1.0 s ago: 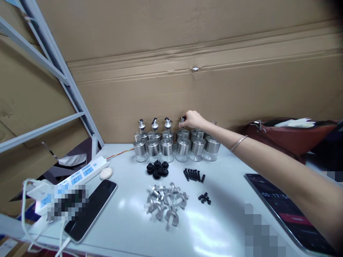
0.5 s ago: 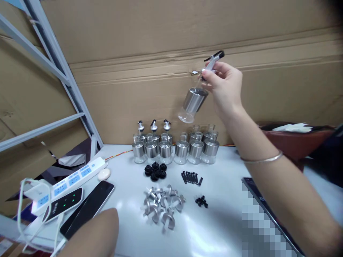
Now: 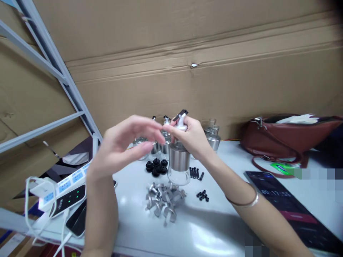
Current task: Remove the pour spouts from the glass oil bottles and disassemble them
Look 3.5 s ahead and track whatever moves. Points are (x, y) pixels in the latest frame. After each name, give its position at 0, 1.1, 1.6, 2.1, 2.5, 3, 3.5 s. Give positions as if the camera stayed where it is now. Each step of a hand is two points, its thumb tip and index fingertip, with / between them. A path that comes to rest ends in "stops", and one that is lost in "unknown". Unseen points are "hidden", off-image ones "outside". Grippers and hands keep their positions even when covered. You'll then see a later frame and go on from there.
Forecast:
glass oil bottle with steel sleeve: (179, 158) (183, 189) (199, 175) (189, 148) (184, 165) (182, 149) (181, 138)
silver and black pour spout: (181, 120) (179, 136) (188, 122) (193, 122) (185, 129) (193, 127) (189, 126)
left hand: (152, 145)/(158, 130) (184, 188)/(196, 183) (202, 170)/(208, 157) (196, 158)/(193, 149) (199, 165)/(194, 153) (196, 149)/(190, 138) (162, 124)/(151, 108)
right hand: (162, 127)/(171, 128) (168, 151)/(175, 143) (176, 129)/(185, 127) (181, 130)/(186, 125) (174, 134)/(177, 129) (177, 141)/(188, 127) (181, 136)/(184, 130)

